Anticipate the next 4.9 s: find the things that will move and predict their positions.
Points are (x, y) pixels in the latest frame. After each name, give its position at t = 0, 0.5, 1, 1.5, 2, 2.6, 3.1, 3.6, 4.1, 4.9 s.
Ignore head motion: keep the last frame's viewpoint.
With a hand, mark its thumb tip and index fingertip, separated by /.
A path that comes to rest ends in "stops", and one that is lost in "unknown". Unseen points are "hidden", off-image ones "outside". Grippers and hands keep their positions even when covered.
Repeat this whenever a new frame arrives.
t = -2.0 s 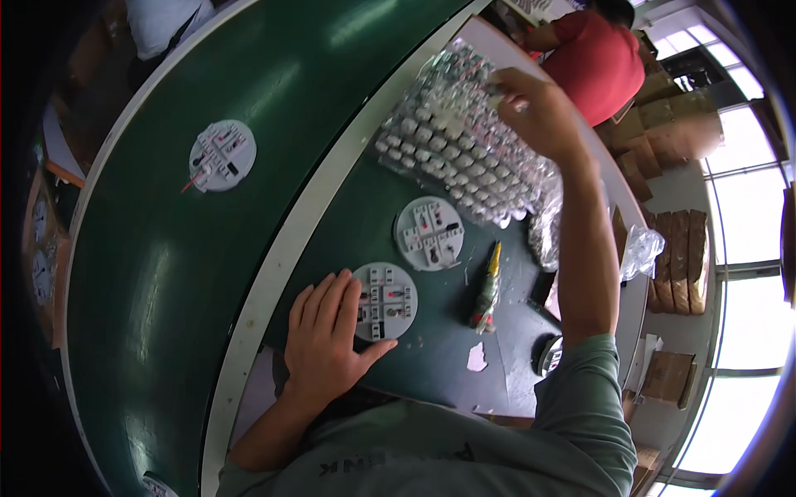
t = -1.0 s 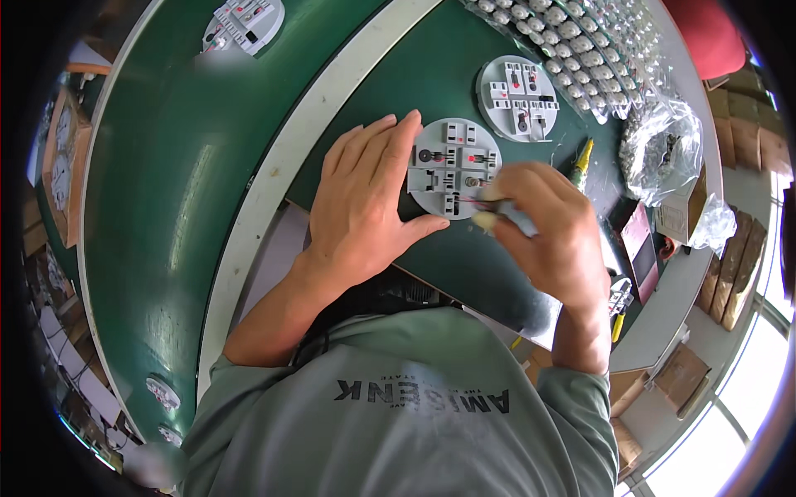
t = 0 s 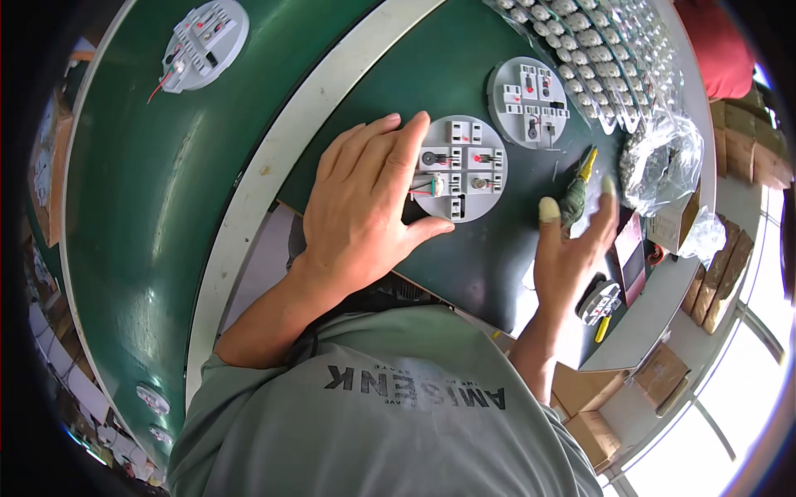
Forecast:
round gray plastic housing: (458, 169) (458, 169) (458, 169) (458, 169) (458, 169) (458, 169) (458, 169) (485, 114) (468, 141) (467, 135)
green glue tube with yellow tip: (575, 196) (592, 230) (484, 194) (526, 196) (583, 194) (556, 188) stops
left hand: (431, 223)/(427, 117) (430, 218)/(429, 120) (425, 201)/(417, 115) (427, 203)/(427, 108) (445, 196)/(458, 120) (469, 169)/(472, 161) (444, 192)/(444, 105) (444, 145)/(430, 109) (426, 82)/(420, 138) (427, 74)/(416, 137)
right hand: (559, 202)/(598, 181) (542, 235)/(589, 191) (434, 207)/(464, 165) (464, 187)/(500, 152) (558, 201)/(580, 183) (662, 156)/(664, 151) (637, 150)/(641, 139) (644, 148)/(648, 144) (648, 152)/(652, 148) (649, 153)/(651, 153)

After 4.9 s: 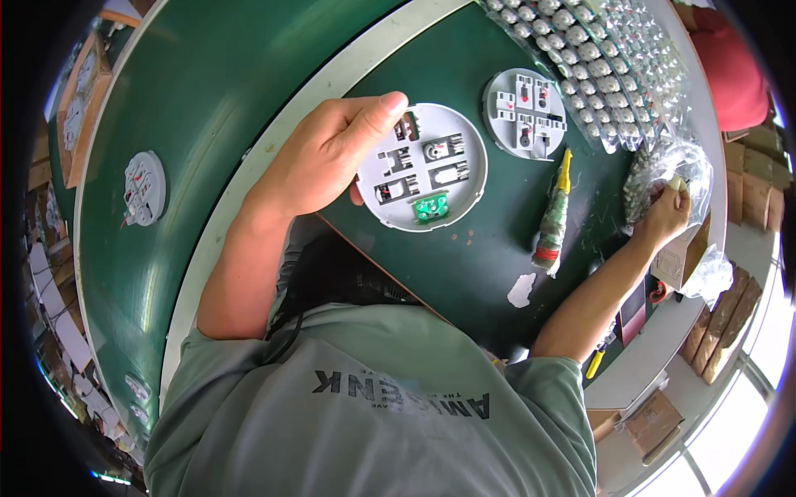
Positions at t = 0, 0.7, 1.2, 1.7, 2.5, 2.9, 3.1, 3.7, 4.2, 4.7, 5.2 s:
round gray plastic housing: (422, 168) (425, 166) (425, 167) (425, 165) (269, 19) (218, 86) stops
round gray plastic housing: hidden hidden hidden hidden outside outside outside (425, 109) (469, 153) stops
small metal piece: hidden hidden hidden hidden hidden hidden hidden hidden (583, 218) (464, 172) (469, 168)
left hand: (398, 93)/(395, 158) (397, 97)/(399, 155) (396, 96)/(394, 157) (396, 98)/(403, 148) (318, 56)/(292, 20) outside outside (353, 73)/(354, 60) (404, 166)/(403, 106) (429, 199)/(446, 119) (430, 203)/(448, 124)
right hand: (670, 179)/(673, 179) (672, 186)/(671, 185) (672, 186)/(669, 184) (675, 188)/(673, 186) (668, 185)/(669, 188) (669, 176)/(669, 177) (655, 182)/(660, 180) (657, 182)/(662, 181) (576, 211)/(585, 201) (474, 193)/(482, 174) (482, 193)/(482, 161)

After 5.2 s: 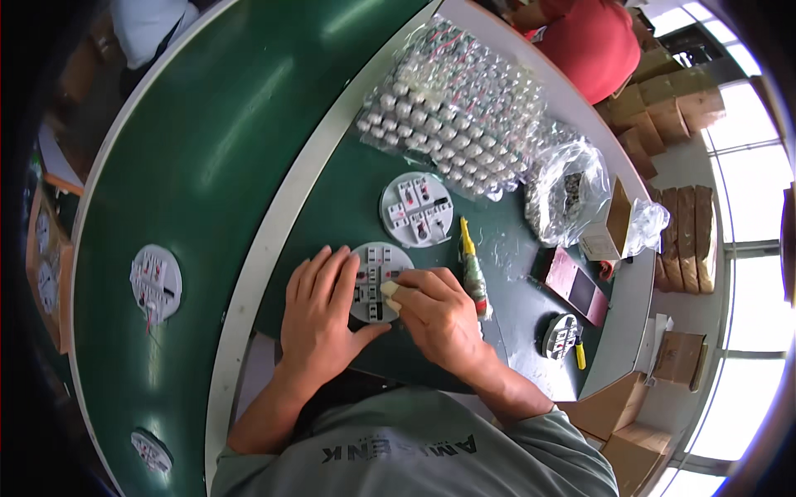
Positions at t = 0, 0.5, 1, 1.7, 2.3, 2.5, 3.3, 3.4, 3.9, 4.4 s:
green glue tube with yellow tip: (473, 273) (473, 273) (473, 273) (473, 273) (473, 273) (473, 273) (473, 273) (473, 273) (453, 272) (427, 272)
small sensor with red wires: hidden hidden (475, 59) (496, 269) (427, 284) (360, 286) (374, 275) stops
left hand: (374, 326)/(354, 257) (382, 320)/(357, 253) (382, 318)/(357, 252) (372, 302)/(354, 237) (372, 308)/(352, 238) (374, 304)/(353, 234) (377, 306)/(361, 235) (376, 306)/(362, 234) (374, 303)/(358, 232) (377, 291)/(363, 226)
right hand: (411, 300)/(395, 276) (483, 48)/(469, 27) (487, 71)/(476, 49) (508, 276)/(512, 265) (432, 294)/(437, 274) (380, 296)/(372, 284) (445, 271)/(462, 239) (466, 273)/(491, 245) (417, 291)/(446, 257) (387, 282)/(405, 253)

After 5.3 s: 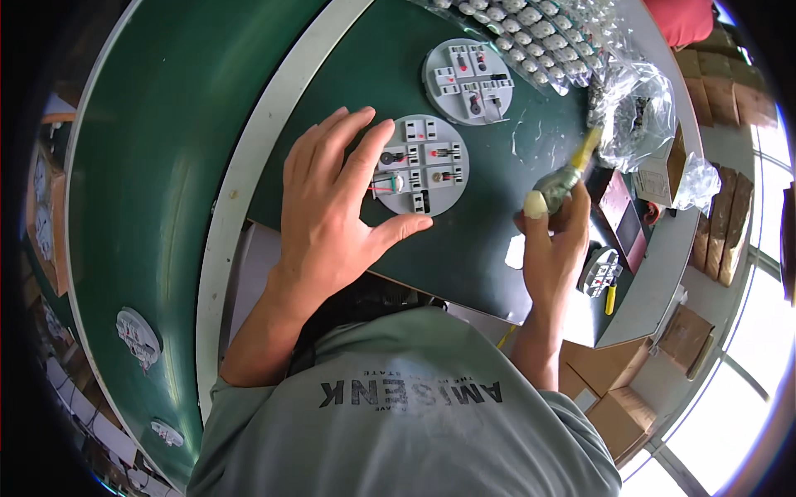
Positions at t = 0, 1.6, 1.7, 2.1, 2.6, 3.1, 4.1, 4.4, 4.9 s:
round gray plastic housing: (419, 166) (401, 154) (401, 153) (396, 156) (392, 159) (392, 154) (394, 151) (274, 58) (184, 62)
green glue tube with yellow tip: (560, 184) (535, 167) stops
left hand: (414, 209)/(397, 130) (349, 101)/(345, 166) (350, 103)/(345, 167) (358, 99)/(342, 171) (354, 103)/(337, 172) (351, 103)/(333, 170) (357, 109)/(336, 161) (245, 84)/(246, 79) outside
right hand: (531, 196)/(549, 177) (632, 105)/(630, 100) (633, 106)/(631, 101) (635, 115)/(635, 106) (633, 116)/(635, 106) (640, 113)/(635, 107) (635, 111)/(636, 107) (628, 114)/(632, 111) (628, 115)/(631, 111)

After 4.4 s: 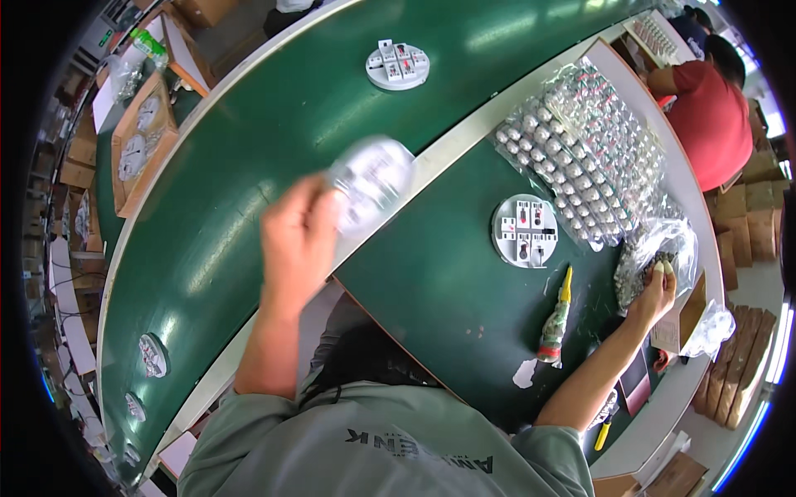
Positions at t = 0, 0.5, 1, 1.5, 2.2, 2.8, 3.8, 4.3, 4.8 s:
round gray plastic housing: (369, 186) (249, 188) stops
round gray plastic housing: (398, 66) (398, 66) (428, 226) (473, 269) stops
small sensor with red wires: hidden hidden hidden hidden hidden hidden (603, 112) (520, 304) (520, 284)
small metal piece: hidden hidden hidden (477, 297) (485, 277) (492, 260) stops
left hand: (337, 193)/(338, 186) (368, 61)/(360, 44) (378, 195)/(379, 183) (448, 309)/(451, 246) (444, 319)/(453, 253) (454, 320)/(454, 257) (455, 321)/(458, 258) (449, 301)/(461, 235) (446, 290)/(463, 219)
right hand: (659, 265)/(664, 261) (659, 265)/(663, 261) (667, 256)/(668, 257) (494, 304)/(493, 290) (476, 304)/(482, 284) (604, 112)/(586, 85) (609, 123)/(606, 95) (533, 310)/(531, 286) (516, 300)/(523, 273)

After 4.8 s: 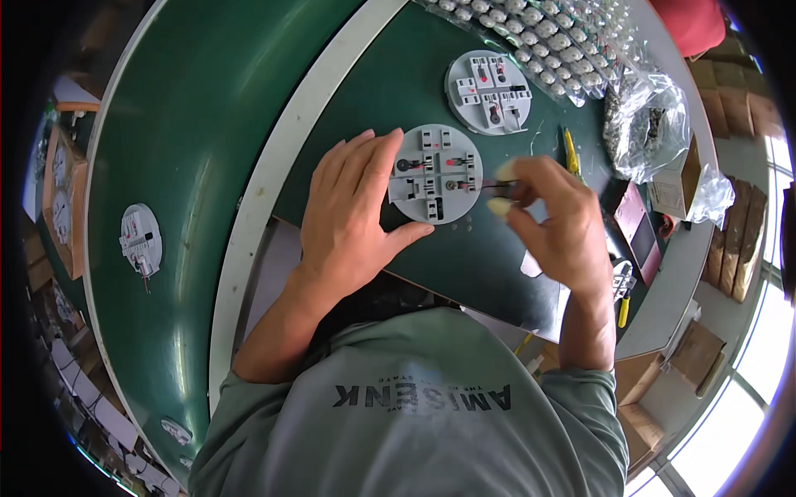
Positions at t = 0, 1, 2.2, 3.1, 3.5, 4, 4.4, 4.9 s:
round gray plastic housing: (435, 174) (435, 174) (435, 174) (435, 174) (435, 174) (435, 174) (458, 136) (431, 119)
green glue tube with yellow tip: (573, 168) (573, 168) (571, 185) (568, 176) (573, 170) stops
small sensor with red wires: (504, 189) (425, 175) (425, 175) (425, 175) (425, 175) (425, 175) hidden hidden
left hand: (414, 224)/(399, 133) (428, 224)/(408, 124) (425, 221)/(410, 123) (447, 198)/(445, 124) (463, 161)/(460, 150) (432, 200)/(434, 97) (434, 206)/(449, 118) (375, 65)/(378, 136)
right hand: (505, 211)/(503, 176) (543, 182)/(571, 137) (510, 183)/(562, 154) (563, 193)/(581, 174) (653, 140)/(657, 136) (631, 129)/(637, 125) (643, 122)/(647, 120) (660, 126)/(657, 124)

